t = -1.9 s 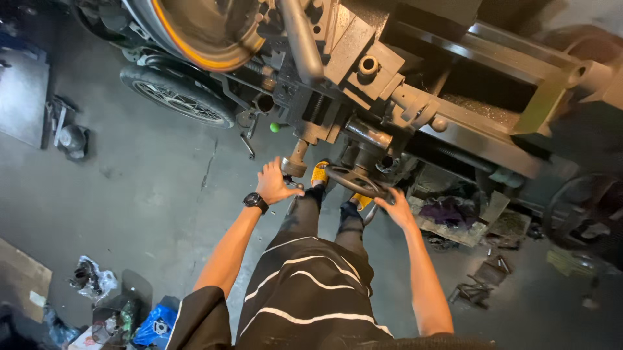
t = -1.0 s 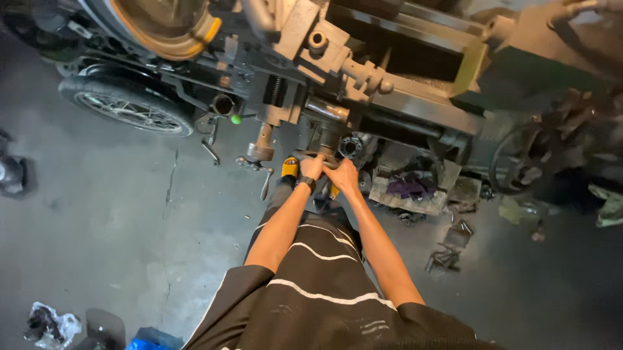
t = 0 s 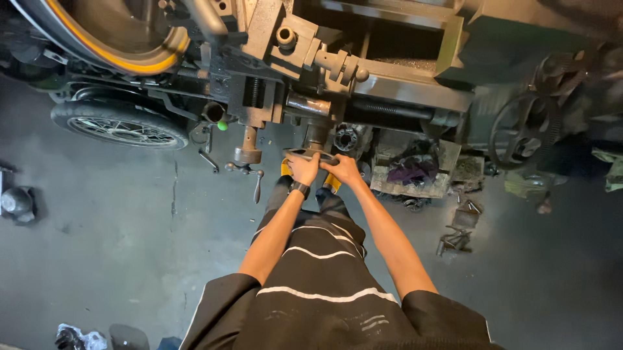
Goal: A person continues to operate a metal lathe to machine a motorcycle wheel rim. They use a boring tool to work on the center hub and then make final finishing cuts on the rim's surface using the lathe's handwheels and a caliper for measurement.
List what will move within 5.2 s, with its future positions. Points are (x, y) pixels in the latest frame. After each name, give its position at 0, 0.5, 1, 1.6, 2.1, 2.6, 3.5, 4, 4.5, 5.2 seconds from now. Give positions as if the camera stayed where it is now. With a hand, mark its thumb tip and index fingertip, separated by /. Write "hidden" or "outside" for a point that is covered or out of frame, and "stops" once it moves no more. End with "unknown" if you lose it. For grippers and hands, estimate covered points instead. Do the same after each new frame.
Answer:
left hand: (319, 155)/(286, 157) (310, 151)/(281, 153) (304, 154)/(292, 159) (318, 154)/(317, 166) (314, 153)/(304, 158) (305, 151)/(295, 156) (318, 152)/(307, 160) (305, 150)/(295, 154) (309, 148)/(296, 165) (313, 152)/(304, 160)

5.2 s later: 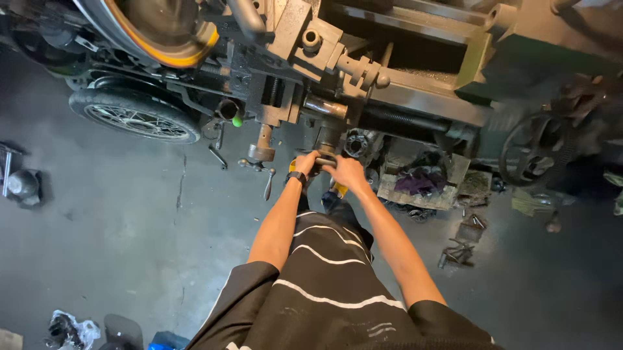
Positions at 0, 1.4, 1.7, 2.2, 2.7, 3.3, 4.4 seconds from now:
left hand: (327, 156)/(317, 163) (329, 159)/(318, 166) (326, 156)/(318, 163) (317, 155)/(315, 162) (329, 158)/(296, 158) stops

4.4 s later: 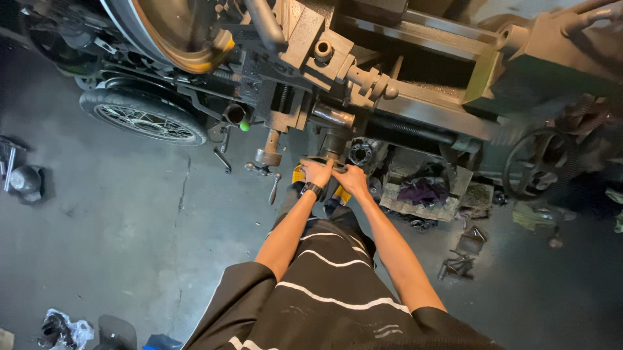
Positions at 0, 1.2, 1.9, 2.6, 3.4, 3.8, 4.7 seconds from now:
left hand: (335, 162)/(300, 163) (317, 160)/(305, 164) (310, 154)/(298, 159) (314, 155)/(299, 159) (314, 163)/(304, 160) (285, 171)/(287, 166) (286, 187)/(257, 155)
right hand: (322, 172)/(339, 178) (337, 173)/(347, 162) (330, 172)/(347, 174) (324, 170)/(342, 183) (311, 169)/(334, 179) (307, 170)/(332, 177) (304, 168)/(329, 174)

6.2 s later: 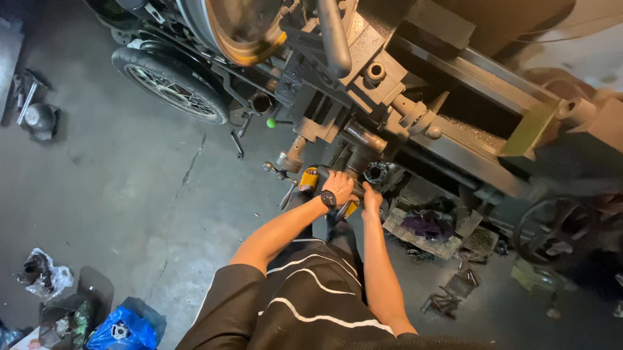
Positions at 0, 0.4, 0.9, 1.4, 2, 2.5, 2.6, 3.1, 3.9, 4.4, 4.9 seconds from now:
left hand: (362, 205)/(351, 185) (356, 200)/(348, 181) (360, 203)/(346, 179) (356, 204)/(350, 185) (362, 200)/(355, 188) (351, 196)/(340, 180) (348, 196)/(335, 183) (361, 201)/(351, 186) (350, 197)/(338, 182) (357, 195)/(350, 182) (351, 197)/(343, 181)
right hand: (363, 185)/(368, 192) (354, 205)/(364, 188) (377, 186)/(379, 198) (367, 194)/(371, 193) (362, 183)/(369, 192) (367, 186)/(373, 191) (366, 185)/(373, 192) (369, 181)/(372, 191) (364, 189)/(370, 192) (363, 185)/(369, 189) (364, 190)/(369, 194)

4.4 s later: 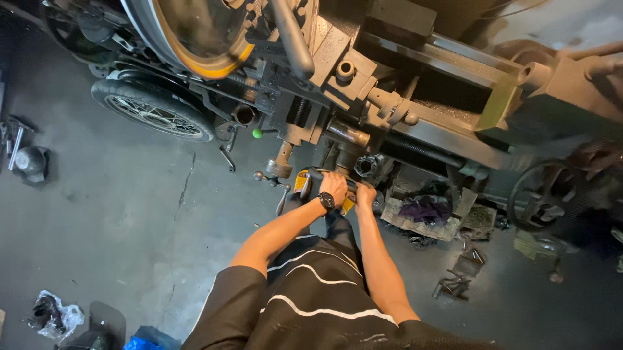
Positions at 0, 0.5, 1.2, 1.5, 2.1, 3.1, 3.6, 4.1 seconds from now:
left hand: (349, 190)/(341, 178) (343, 193)/(334, 179) (305, 204)/(282, 171) (284, 204)/(272, 177) (288, 208)/(282, 202) (241, 213)/(242, 215) (187, 171)/(188, 181) (161, 141)/(163, 146)
right hand: (354, 180)/(360, 183) (356, 184)/(362, 188) (349, 186)/(357, 189) (316, 210)/(319, 203) (314, 188)/(323, 193) (404, 225)/(405, 229) (374, 117)/(402, 108) (347, 67)/(367, 72)

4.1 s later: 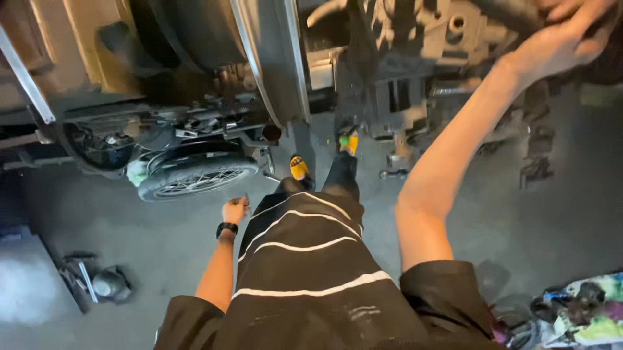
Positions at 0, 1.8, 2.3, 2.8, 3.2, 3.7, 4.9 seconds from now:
left hand: (245, 206)/(248, 209) (272, 193)/(277, 194) (268, 213)/(265, 214) (262, 270)/(260, 269) (410, 194)/(381, 181) (392, 198)/(394, 195) (414, 202)/(383, 187)
right hand: (598, 22)/(586, 16) (622, 17)/outside unknown

